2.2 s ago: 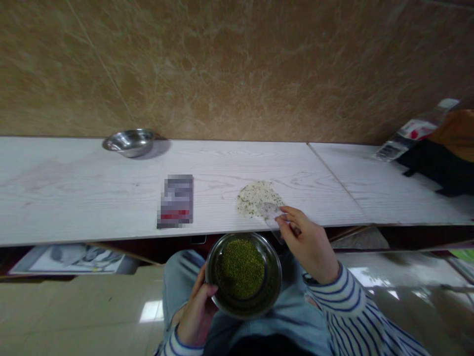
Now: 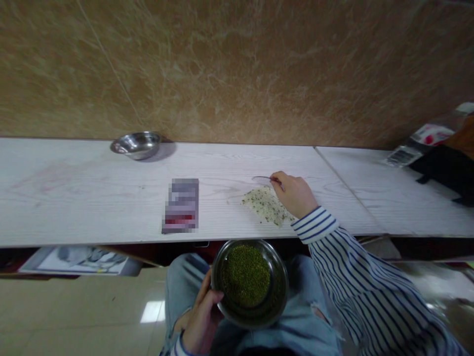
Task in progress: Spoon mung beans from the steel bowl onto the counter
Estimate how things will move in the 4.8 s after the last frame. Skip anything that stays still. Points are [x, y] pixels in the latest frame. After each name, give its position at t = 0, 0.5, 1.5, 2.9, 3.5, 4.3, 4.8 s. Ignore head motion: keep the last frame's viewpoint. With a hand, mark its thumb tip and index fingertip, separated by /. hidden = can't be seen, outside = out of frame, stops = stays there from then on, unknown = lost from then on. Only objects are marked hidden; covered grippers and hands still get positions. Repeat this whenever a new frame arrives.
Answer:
steel bowl of mung beans: [250, 283] [248, 282] [250, 282] [254, 279] [255, 279] [260, 281] [259, 281]
clear plastic scraper: [264, 180] [248, 191] [252, 209] [254, 208] [255, 214] [285, 228] [277, 225]
left hand: [218, 290]/[214, 265] [217, 289]/[213, 264] [220, 289]/[215, 264] [227, 287]/[222, 261] [227, 287]/[221, 259] [231, 288]/[227, 260] [230, 289]/[225, 261]
right hand: [274, 182]/[270, 179] [259, 186]/[256, 187] [263, 204]/[256, 206] [270, 209]/[262, 205] [270, 215]/[262, 212] [301, 236]/[294, 228] [292, 233]/[285, 224]

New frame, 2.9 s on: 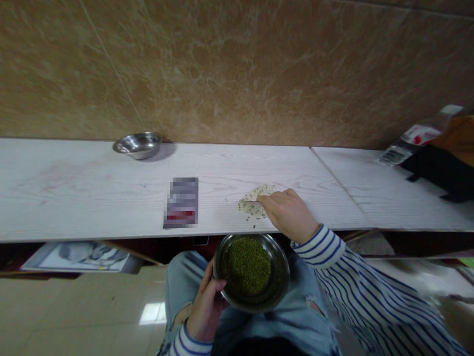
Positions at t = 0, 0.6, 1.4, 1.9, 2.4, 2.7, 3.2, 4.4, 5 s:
clear plastic scraper: [251, 204] [252, 209] [279, 222] [273, 219] [270, 220] [269, 220] [268, 223] [259, 220] [253, 215]
right hand: [265, 204]/[259, 201] [266, 210]/[258, 207] [294, 228]/[288, 221] [286, 226]/[280, 218] [284, 226]/[277, 218] [283, 227]/[276, 219] [282, 228]/[275, 221] [272, 223]/[265, 217] [265, 218]/[258, 212]

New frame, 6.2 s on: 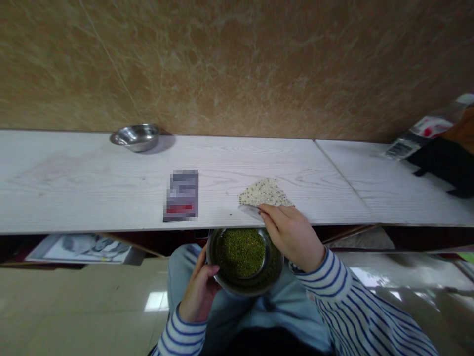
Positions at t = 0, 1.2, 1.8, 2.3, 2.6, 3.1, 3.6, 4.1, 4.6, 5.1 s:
steel bowl of mung beans: [245, 259] [257, 264] [258, 265] [259, 261] stops
clear plastic scraper: [252, 211] [297, 209] [264, 207] [263, 195] [265, 192] [259, 193] [270, 187] [261, 176] [258, 188] [256, 199]
left hand: [218, 264]/[213, 240] [232, 268]/[227, 244] [233, 266]/[227, 243] [235, 260]/[227, 239] [234, 261]/[227, 240] [231, 263]/[224, 241] stops
right hand: [262, 216]/[256, 208] [313, 215]/[307, 207] [276, 208]/[270, 203] [273, 193]/[266, 190] [277, 192]/[271, 187] [272, 194]/[265, 192] [280, 188]/[274, 185] [272, 175]/[269, 175] [271, 185]/[265, 184] [273, 198]/[263, 197]

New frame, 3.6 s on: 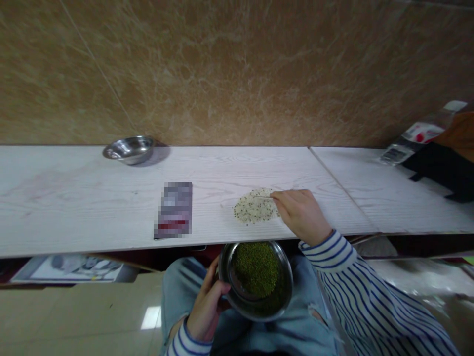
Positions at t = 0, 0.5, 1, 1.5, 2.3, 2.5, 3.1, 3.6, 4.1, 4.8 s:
clear plastic scraper: [265, 199] [256, 187] [253, 200] [251, 212] [251, 209] [246, 210] [244, 225] [251, 225] [260, 227] [259, 231]
right hand: [275, 200]/[269, 197] [267, 186]/[264, 185] [266, 197]/[260, 195] [268, 211]/[258, 209] [266, 212]/[259, 208] [262, 213]/[255, 210] [258, 228]/[251, 222] [266, 228]/[258, 222] [273, 231]/[266, 224] [275, 234]/[267, 228]

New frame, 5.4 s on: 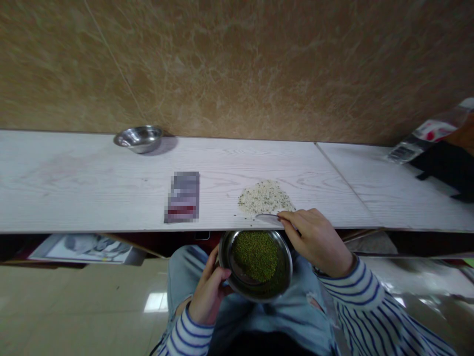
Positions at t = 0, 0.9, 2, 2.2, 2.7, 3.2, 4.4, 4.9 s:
steel bowl of mung beans: [256, 265] [252, 264] [250, 262] [249, 261] stops
clear plastic scraper: [269, 219] [251, 214] [255, 213] [244, 215] [253, 207] [264, 201] [242, 209] [234, 210]
left hand: [230, 269]/[223, 244] [226, 268]/[220, 243] [224, 265]/[218, 239] stops
right hand: [284, 222]/[276, 216] [264, 217]/[257, 212] [267, 219]/[261, 211] [254, 221]/[249, 212] [263, 211]/[258, 202] [272, 203]/[267, 195] [257, 212]/[248, 208] [249, 211]/[241, 209]

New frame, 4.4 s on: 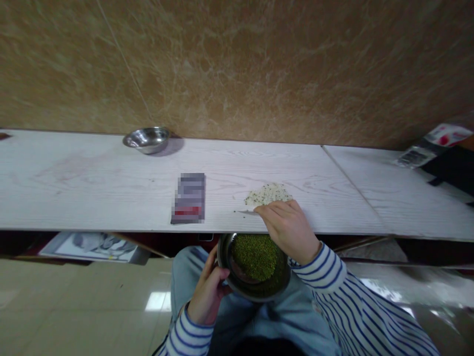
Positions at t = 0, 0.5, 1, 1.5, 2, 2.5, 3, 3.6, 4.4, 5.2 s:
steel bowl of mung beans: [254, 266] [252, 265] [253, 265] [254, 265] [254, 265] [255, 265] [255, 266] [253, 265] [252, 267] [265, 275]
clear plastic scraper: [248, 213] [241, 213] [261, 212] [261, 214] [261, 213] [264, 213] [269, 218] [256, 220] [256, 233] [315, 209]
left hand: [229, 268]/[222, 243] [226, 268]/[219, 243] [226, 268]/[221, 242] [227, 268]/[221, 242] [227, 268]/[222, 243] [228, 268]/[222, 242] [229, 268]/[223, 243] [226, 268]/[220, 242] [226, 269]/[220, 243] [237, 273]/[233, 247]
right hand: [264, 215]/[254, 212] [256, 214]/[248, 212] [277, 215]/[267, 211] [279, 216]/[268, 213] [279, 216]/[268, 213] [280, 215]/[271, 212] [283, 223]/[276, 218] [269, 227]/[263, 222] [274, 238]/[265, 233] [331, 216]/[326, 209]

